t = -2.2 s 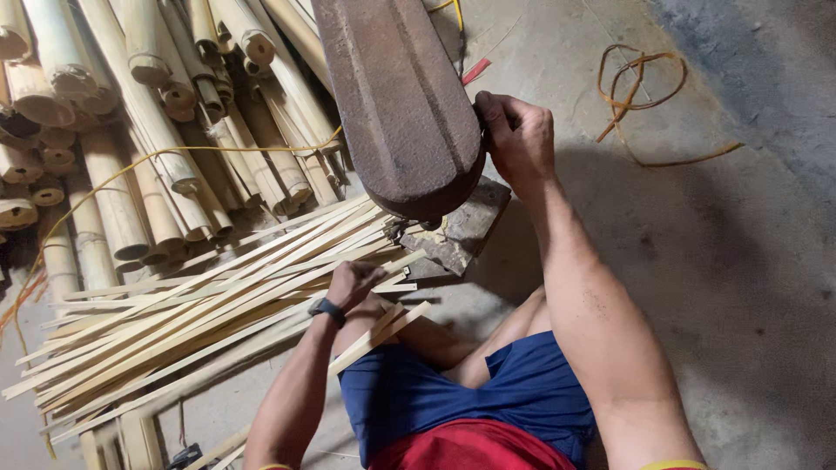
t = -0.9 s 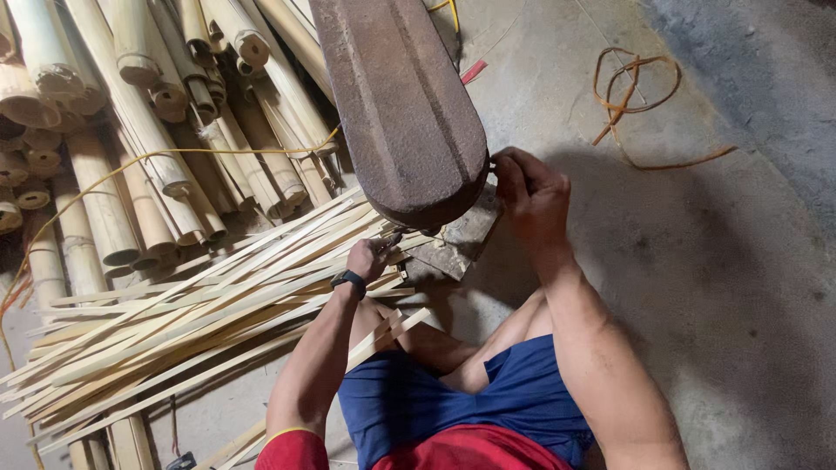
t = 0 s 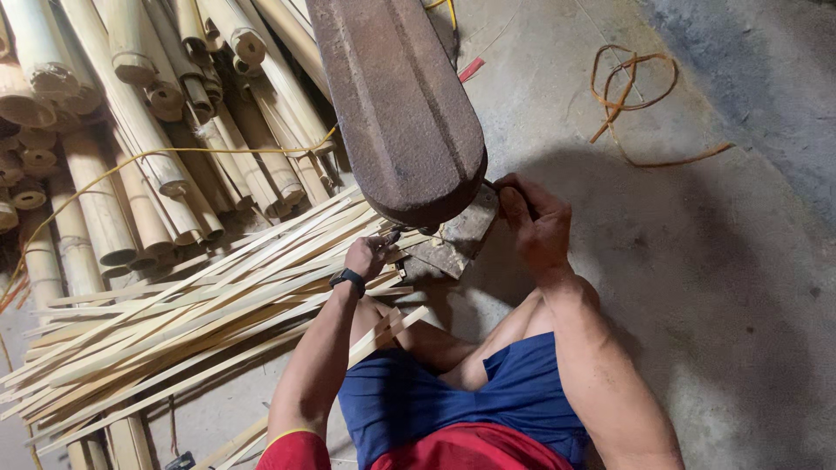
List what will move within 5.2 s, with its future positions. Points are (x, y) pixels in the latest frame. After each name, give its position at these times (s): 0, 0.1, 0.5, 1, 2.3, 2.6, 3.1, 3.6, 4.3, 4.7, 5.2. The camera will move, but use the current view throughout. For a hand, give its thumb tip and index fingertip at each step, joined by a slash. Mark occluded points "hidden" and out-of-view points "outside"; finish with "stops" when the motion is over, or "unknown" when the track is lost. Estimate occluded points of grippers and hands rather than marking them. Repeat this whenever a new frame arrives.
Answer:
drill press feed handle: (502, 191) (501, 187) (494, 163) (487, 120) (483, 130) (484, 130) (484, 132) (490, 136) (499, 181) (499, 185) (498, 190)
thin bamboo strip: (358, 345) (358, 345) (358, 345) (358, 345) (313, 366) (259, 342) (247, 319) stops
left hand: (393, 247)/(386, 246) (392, 247)/(386, 247) (393, 247)/(387, 246) (349, 249)/(343, 239) (419, 289)/(418, 285) (391, 266)/(395, 260) (393, 247)/(384, 253) (398, 245)/(395, 243) stops
right hand: (504, 189)/(496, 186) (504, 186)/(496, 183) (502, 156)/(491, 157) (479, 95)/(472, 119) (480, 110)/(473, 116) (481, 110)/(474, 117) (480, 114)/(474, 118) (488, 118)/(479, 123) (502, 176)/(493, 173) (501, 183)/(495, 185) (502, 194)/(493, 191)

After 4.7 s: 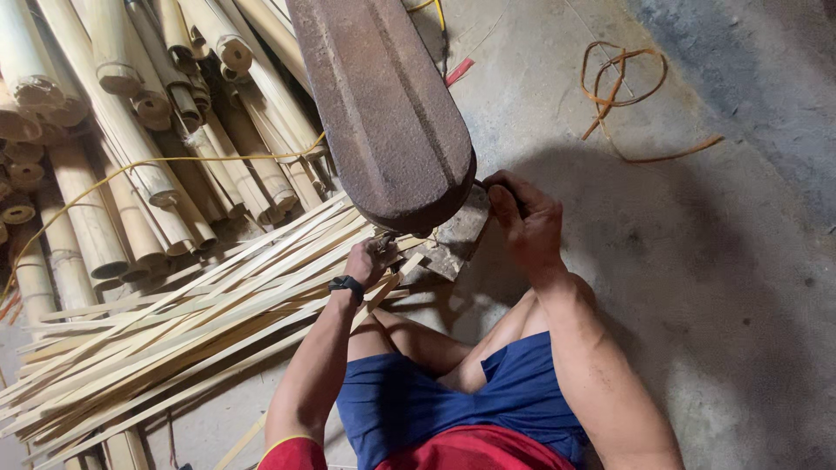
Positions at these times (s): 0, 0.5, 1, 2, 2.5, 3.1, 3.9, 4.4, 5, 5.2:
drill press feed handle: (491, 188) (490, 193) (478, 140) (473, 139) (476, 140) (477, 141) (477, 146) (479, 141) (482, 167) (485, 172)
thin bamboo strip: (361, 315) (361, 315) (361, 315) (306, 356) (246, 330) (237, 331) (241, 327) (236, 322) stops
left hand: (392, 250)/(388, 244) (393, 251)/(389, 245) (391, 254)/(388, 249) (387, 269)/(385, 272) (383, 257)/(378, 257) (385, 255)/(379, 258) (386, 251)/(379, 254) (384, 253)/(381, 252) stops
right hand: (493, 186)/(487, 188) (494, 196)/(485, 194) (480, 120)/(472, 127) (471, 122)/(465, 125) (473, 124)/(466, 128) (476, 121)/(467, 127) (476, 130)/(467, 133) (480, 121)/(472, 125) (487, 156)/(479, 163) (489, 162)/(481, 165)

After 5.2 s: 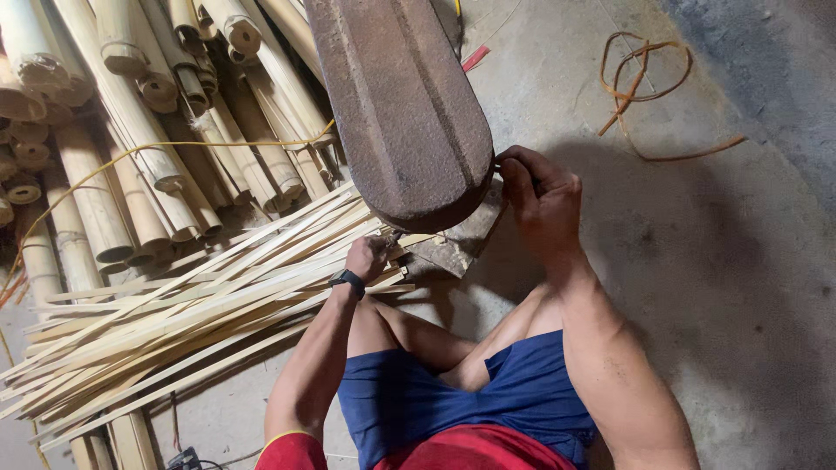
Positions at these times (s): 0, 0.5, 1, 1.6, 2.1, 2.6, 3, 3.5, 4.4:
drill press feed handle: (503, 168) (504, 173) (506, 183) (507, 188) (493, 94) (501, 100) (503, 126) (514, 194) (564, 152)
thin bamboo strip: (242, 313) (242, 313) (243, 311) (242, 311) (241, 312) (207, 321) hidden hidden hidden
left hand: (386, 250)/(389, 243) (386, 249)/(390, 243) (386, 248)/(389, 242) (389, 246)/(389, 241) (386, 248)/(384, 248) (347, 263)/(341, 262) (366, 257)/(355, 241) (382, 283)/(374, 270) (309, 271)/(326, 280)
right hand: (508, 158)/(499, 161) (510, 167)/(500, 165) (510, 181)/(499, 183) (510, 192)/(504, 181) (473, 61)/(472, 101) (483, 72)/(468, 92) (498, 97)/(489, 138) (509, 195)/(505, 189) (401, 247)/(406, 243)

